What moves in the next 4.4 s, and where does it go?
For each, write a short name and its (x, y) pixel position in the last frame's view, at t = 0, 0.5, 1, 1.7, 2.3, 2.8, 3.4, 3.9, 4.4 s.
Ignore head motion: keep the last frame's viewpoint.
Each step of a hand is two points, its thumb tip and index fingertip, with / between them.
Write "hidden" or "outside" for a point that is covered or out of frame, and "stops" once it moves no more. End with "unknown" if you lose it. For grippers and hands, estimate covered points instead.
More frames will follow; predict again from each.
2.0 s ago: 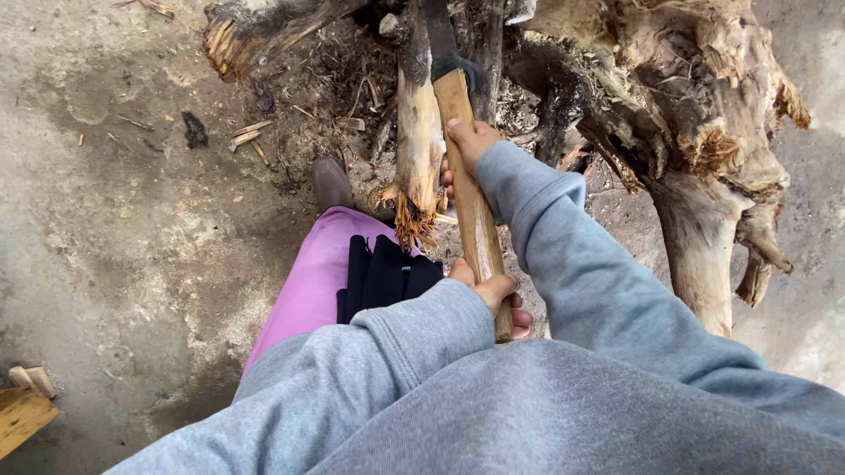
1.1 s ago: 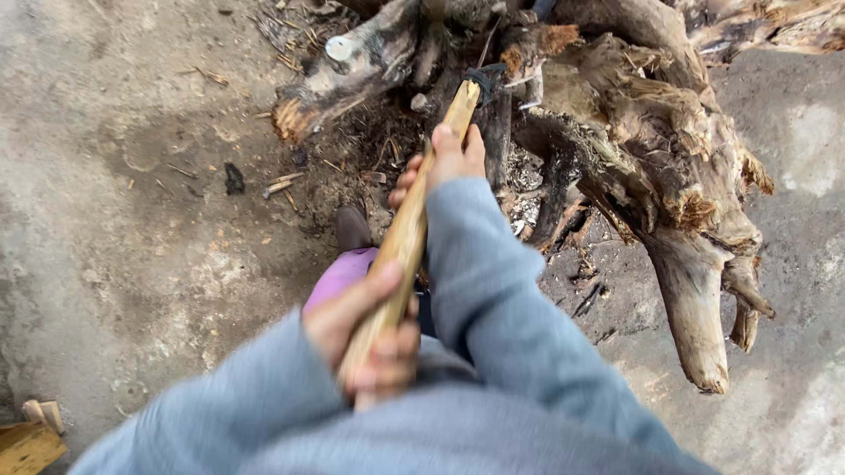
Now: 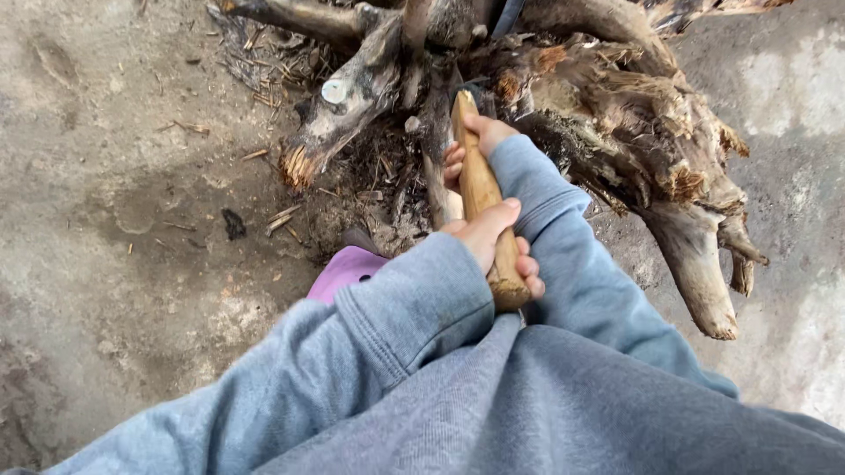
wooden-handled machete: (473, 156) (475, 156) (458, 133) (457, 132) (449, 123) (434, 120) (431, 113) (423, 90) (405, 95)
left hand: (513, 200)/(514, 234) (521, 217)/(506, 235) (497, 220)/(464, 222) (500, 223)/(484, 234) (496, 212)/(484, 220) (462, 219)/(456, 231) (460, 205)/(451, 213) (436, 177)/(425, 192) (401, 189)/(377, 192)
right hand: (465, 119)/(459, 144) (474, 121)/(463, 147) (468, 121)/(449, 141) (449, 132)/(431, 154) (441, 122)/(433, 155) (425, 126)/(419, 146) (423, 115)/(423, 132) (430, 88)/(409, 112) (406, 101)/(403, 105)

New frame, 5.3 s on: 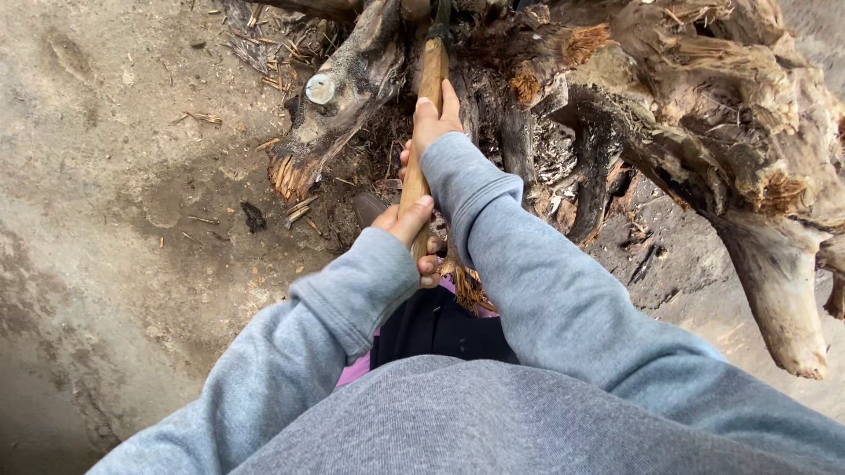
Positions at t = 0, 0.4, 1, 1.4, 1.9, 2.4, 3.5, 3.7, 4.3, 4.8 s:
wooden-handled machete: (429, 86) (425, 82) (432, 63) (424, 96) (434, 86) (430, 104) (431, 49) (431, 37) (458, 29) (459, 28)
left hand: (428, 197)/(430, 214) (422, 206)/(420, 219) (430, 172)/(396, 172) (427, 217)/(410, 231) (448, 182)/(430, 194) (440, 226)/(435, 237) (417, 142)/(425, 167) (407, 139)/(407, 163) (462, 83)/(463, 113) (463, 89)/(462, 119)
right hand: (426, 99)/(445, 82) (417, 102)/(439, 87) (447, 66)/(415, 81) (429, 113)/(432, 111) (446, 87)/(422, 110) (431, 121)/(444, 106) (429, 61)/(452, 48) (424, 48)/(442, 44) outside/(452, 13) outside/(453, 27)

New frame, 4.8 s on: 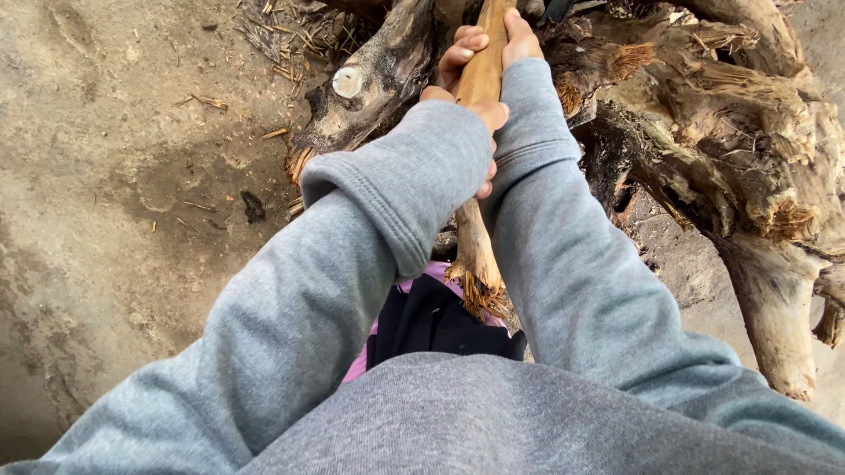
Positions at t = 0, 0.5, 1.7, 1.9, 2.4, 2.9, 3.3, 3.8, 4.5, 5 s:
wooden-handled machete: (490, 37) (482, 31) (471, 55) (460, 46) (443, 116) (475, 51) (476, 56) (478, 61) (500, 226) (523, 242)
left hand: (491, 97)/(486, 126) (477, 94)/(475, 123) (481, 164)/(470, 180) (444, 160)/(423, 177) (426, 245)/(406, 254) (442, 169)/(432, 175) (443, 150)/(431, 161) (452, 181)/(441, 188) (524, 370)/(502, 341) (562, 308)/(551, 314)
right hand: (505, 5)/(481, 35) outside/(479, 24) (474, 64)/(489, 56) (455, 58)/(472, 51) (437, 133)/(452, 124) (470, 57)/(480, 61) (474, 61)/(461, 71) (447, 66)/(447, 81) (489, 202)/(483, 220) (507, 221)/(505, 213)

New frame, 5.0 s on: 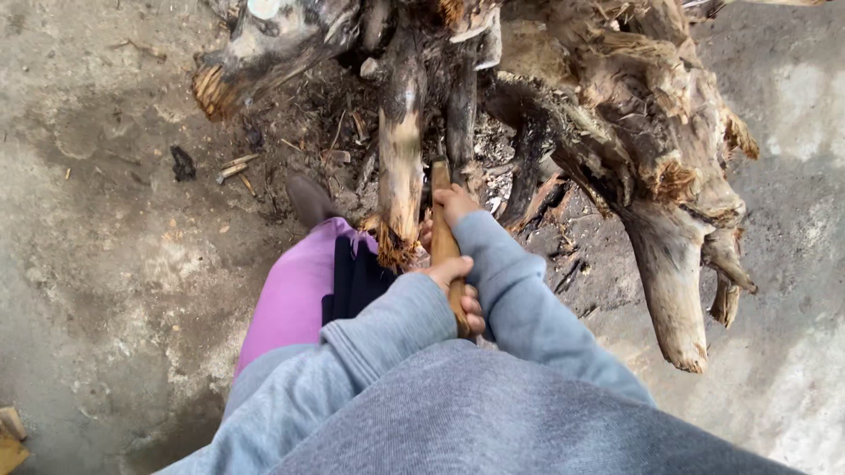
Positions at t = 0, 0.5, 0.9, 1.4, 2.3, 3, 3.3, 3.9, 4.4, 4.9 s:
wooden-handled machete: (441, 205) (440, 130) (443, 152) (426, 163) (479, 117) (500, 142) (482, 202) (462, 208) (442, 160) (450, 85)
left hand: (467, 264)/(459, 273) (451, 202)/(451, 220) (456, 236)/(451, 259) (451, 253)/(435, 268) (469, 189)/(476, 210) (463, 195)/(471, 207) (468, 215)/(475, 226) (463, 227)/(463, 236) (519, 277)/(520, 290) (557, 242)/(543, 249)
right hand: (431, 188)/(432, 183) (444, 123)/(445, 117) (442, 159)/(450, 136) (426, 169)/(431, 165) (460, 101)/(466, 115) (492, 134)/(498, 124) (477, 206)/(487, 185) (449, 213)/(458, 207) (463, 148)/(427, 146) (464, 71)/(431, 65)

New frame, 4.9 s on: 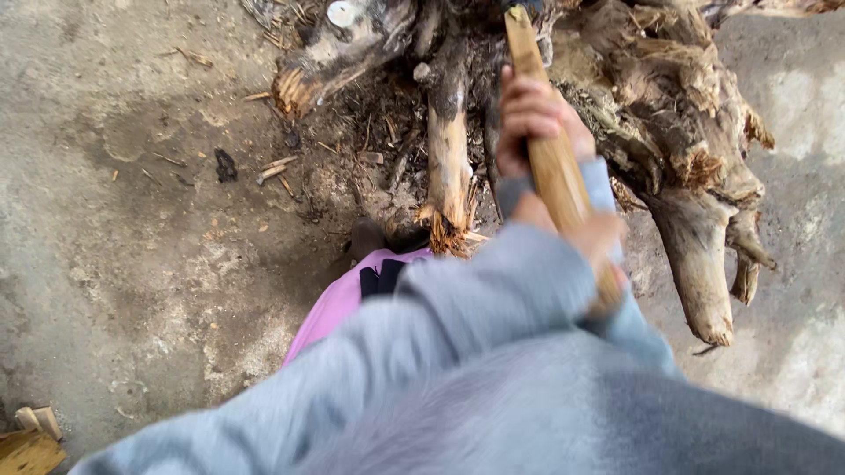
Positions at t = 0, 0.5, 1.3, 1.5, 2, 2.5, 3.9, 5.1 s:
wooden-handled machete: (533, 82) (525, 147) (486, 118) (488, 114) (504, 122) (500, 114) (544, 137) (519, 183)
left hand: (639, 209)/(615, 222) (600, 294)/(571, 297) (496, 181)/(498, 213) (489, 167)/(506, 214) (509, 196)/(530, 254) (511, 157)/(532, 206) (589, 207)/(602, 255) (544, 235)/(536, 265)
right hand: (535, 72)/(510, 66) (522, 113)/(494, 139) (490, 74)/(480, 101) (485, 75)/(476, 105) (500, 98)/(494, 127) (492, 88)/(490, 111) (542, 106)/(523, 138) (518, 154)/(507, 179)

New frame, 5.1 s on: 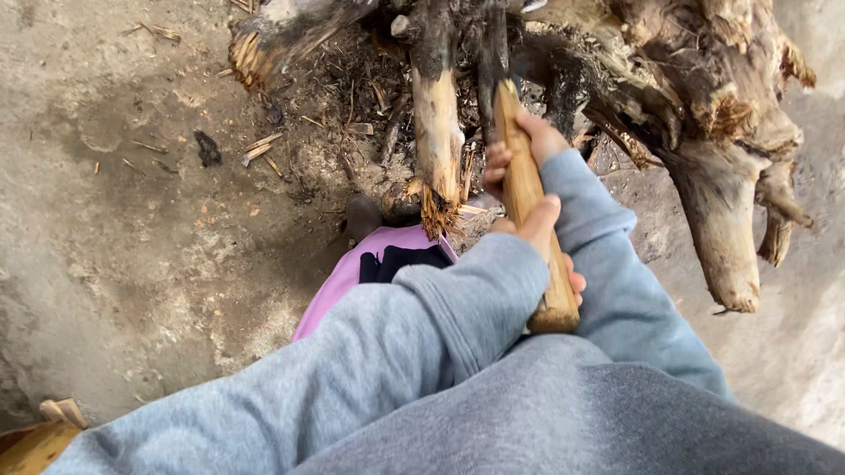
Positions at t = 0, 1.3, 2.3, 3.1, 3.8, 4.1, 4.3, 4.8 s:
wooden-handled machete: (516, 142) (477, 143) (480, 121) (474, 135) (463, 146) (480, 129) (471, 132) (480, 134)
left hand: (544, 201)/(537, 235) (499, 187)/(506, 213) (512, 155)/(509, 175) (495, 177)/(488, 201) (473, 189)/(472, 218) (504, 170)/(497, 190) (490, 172)/(489, 199) (497, 173)/(512, 205)
right hand: (515, 108)/(503, 139) (473, 129)/(465, 157) (486, 104)/(472, 127) (474, 114)/(461, 140) (462, 128)/(444, 151) (483, 109)/(467, 129) (470, 115)/(456, 141) (476, 115)/(463, 141)

